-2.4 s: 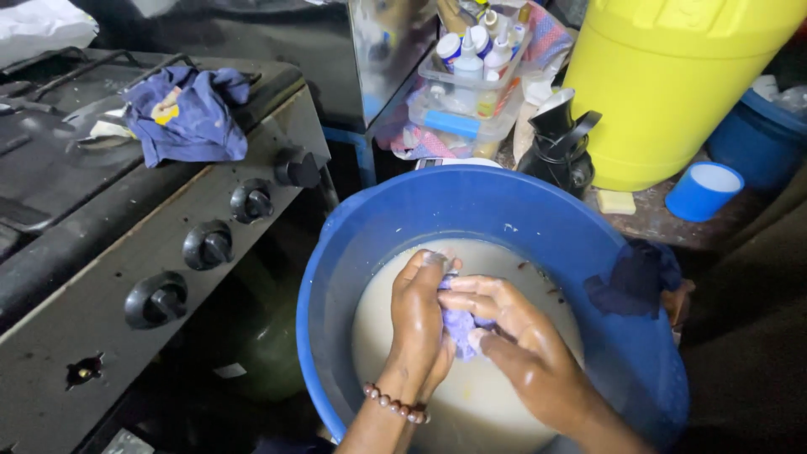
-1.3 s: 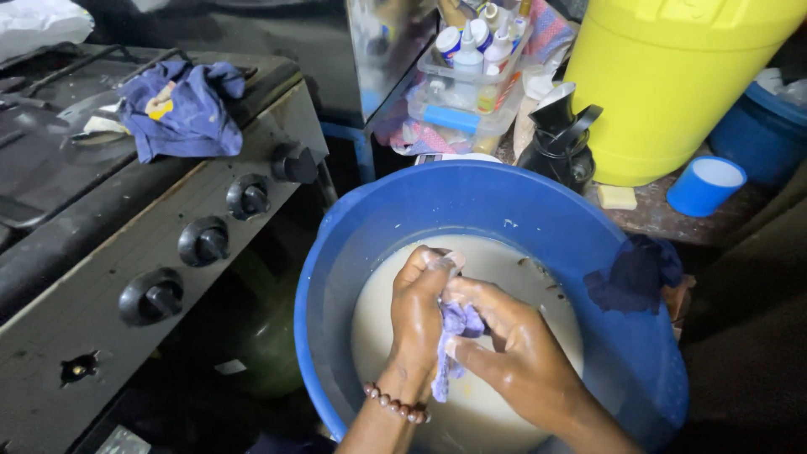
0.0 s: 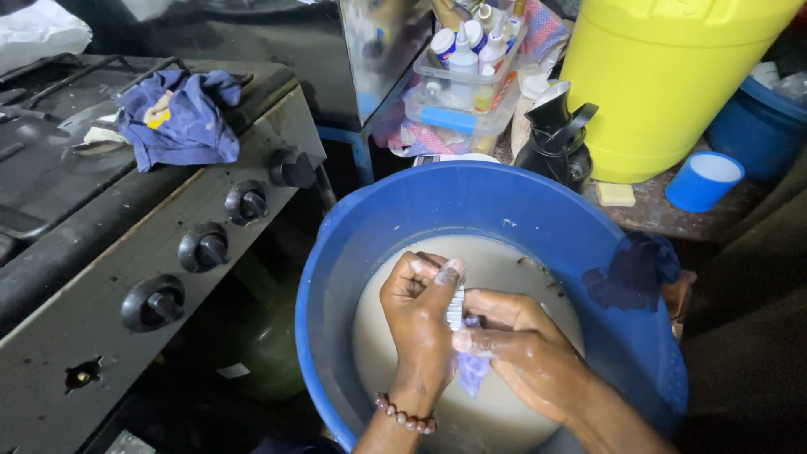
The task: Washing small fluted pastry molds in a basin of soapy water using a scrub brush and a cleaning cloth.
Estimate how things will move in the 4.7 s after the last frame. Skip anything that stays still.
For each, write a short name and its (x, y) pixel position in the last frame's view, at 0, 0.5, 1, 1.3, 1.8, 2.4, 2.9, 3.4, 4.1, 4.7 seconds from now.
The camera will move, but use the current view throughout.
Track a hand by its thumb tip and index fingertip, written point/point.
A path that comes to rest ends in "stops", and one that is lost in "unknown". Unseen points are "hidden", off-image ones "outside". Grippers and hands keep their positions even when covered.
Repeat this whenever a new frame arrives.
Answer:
small fluted metal pastry mold: (454, 308) (457, 298) (455, 297) (466, 295) (465, 291) (466, 302) (464, 279) (465, 281) (447, 279) (466, 300)
purple scrubbing cloth: (472, 359) (480, 335) (467, 333) (471, 343) (475, 339) (476, 341) (478, 303) (472, 323) (493, 309) (479, 288)
left hand: (457, 266)/(438, 293) (454, 256)/(474, 279) (451, 251)/(458, 271) (466, 259)/(470, 282) (472, 261)/(466, 286) (445, 247)/(461, 277) (448, 250)/(468, 284) (445, 255)/(481, 263) (420, 240)/(465, 256) (455, 271)/(471, 283)
right hand: (458, 337)/(438, 322) (472, 315)/(464, 294) (461, 309)/(441, 295) (464, 318)/(462, 317) (473, 312)/(448, 278) (488, 308)/(455, 295) (464, 310)/(467, 292) (465, 311)/(449, 292) (506, 290)/(501, 266) (470, 308)/(474, 292)

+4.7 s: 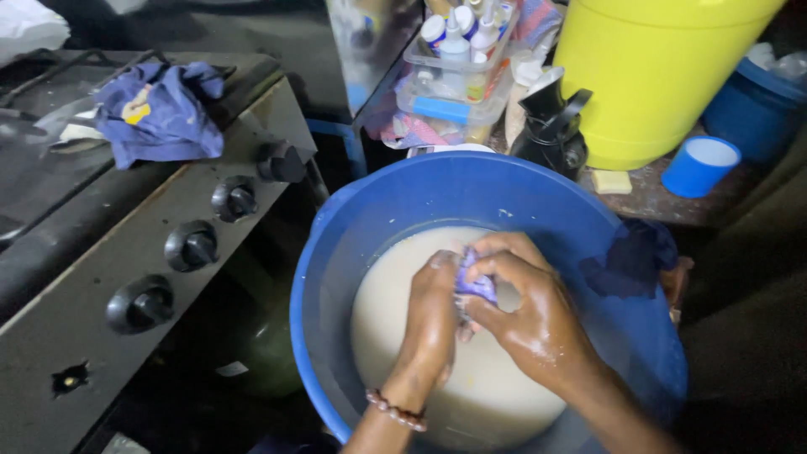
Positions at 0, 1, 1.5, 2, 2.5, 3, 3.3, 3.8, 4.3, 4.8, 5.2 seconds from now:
small fluted metal pastry mold: (463, 293) (453, 285) (445, 301) (430, 291) (425, 285) (435, 286) (439, 282) (437, 268) (436, 272) (466, 272) (457, 281)
purple scrubbing cloth: (475, 280) (511, 280) (459, 284) (446, 276) (440, 272) (448, 286) (481, 303) (502, 273) (494, 287) (481, 305) (479, 291)
left hand: (451, 263)/(467, 275) (433, 253)/(454, 264) (434, 256)/(432, 284) (416, 247)/(424, 267) (411, 244)/(417, 268) (420, 249)/(423, 279) (421, 244)/(452, 261) (406, 227)/(464, 231) (414, 234)/(462, 243) (447, 253)/(476, 259) (434, 257)/(459, 262)
right hand: (467, 300)/(470, 284) (508, 261)/(510, 248) (462, 299)/(442, 288) (466, 332)/(442, 268) (449, 341)/(429, 269) (457, 317)/(434, 274) (455, 323)/(454, 300) (532, 248)/(510, 242) (508, 265)/(507, 252) (468, 286)/(470, 276) (462, 278)/(457, 273)

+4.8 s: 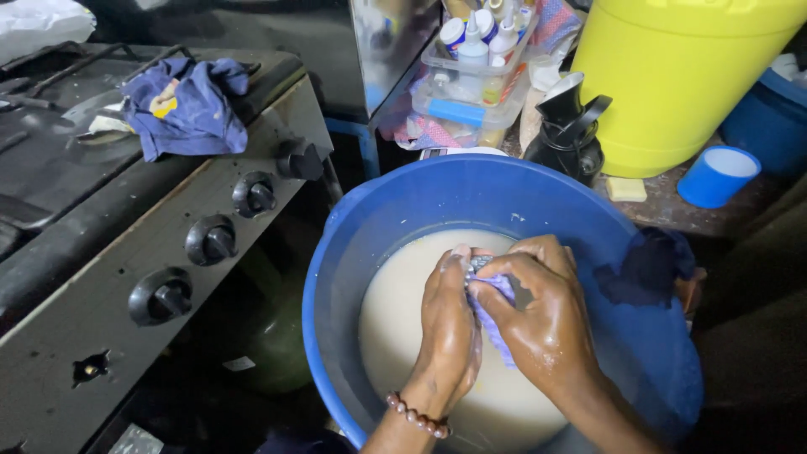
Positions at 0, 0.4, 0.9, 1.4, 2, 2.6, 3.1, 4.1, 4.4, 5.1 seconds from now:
small fluted metal pastry mold: (478, 272) (468, 281) (465, 279) (470, 274) (478, 273) (446, 268) (451, 275) (454, 280) (454, 285) (460, 279)
purple scrubbing cloth: (493, 306) (491, 292) (484, 298) (490, 310) (480, 332) (461, 319) (485, 283) (462, 323) (470, 304) (484, 320)
left hand: (460, 253)/(489, 260) (447, 257)/(471, 263) (445, 256)/(473, 266) (457, 262)/(471, 272) (441, 258)/(452, 261) (431, 242)/(450, 246) (436, 237)/(441, 224) (444, 237)/(465, 265) (445, 232)/(471, 263) (454, 244)/(475, 265)
right hand: (480, 287)/(482, 276) (474, 278)/(469, 274) (469, 282)/(481, 282) (473, 271)/(489, 273) (489, 279)/(496, 280) (465, 325)/(442, 273) (509, 266)/(505, 273) (464, 326)/(441, 290) (486, 303)/(454, 277) (474, 338)/(461, 306)

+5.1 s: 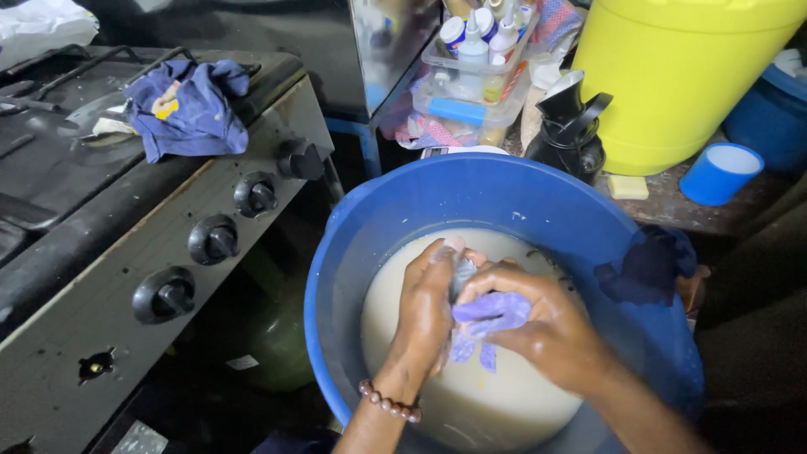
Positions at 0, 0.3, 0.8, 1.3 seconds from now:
small fluted metal pastry mold: (463, 279) (461, 288) (497, 275) (493, 258)
purple scrubbing cloth: (487, 319) (518, 262) (479, 236) (430, 219)
left hand: (456, 244)/(477, 265) (456, 246)/(483, 251) (487, 245)/(496, 233) (441, 226)/(435, 212)
right hand: (476, 338)/(464, 305) (515, 279)/(518, 239) (481, 298)/(478, 262) (475, 241)/(470, 246)

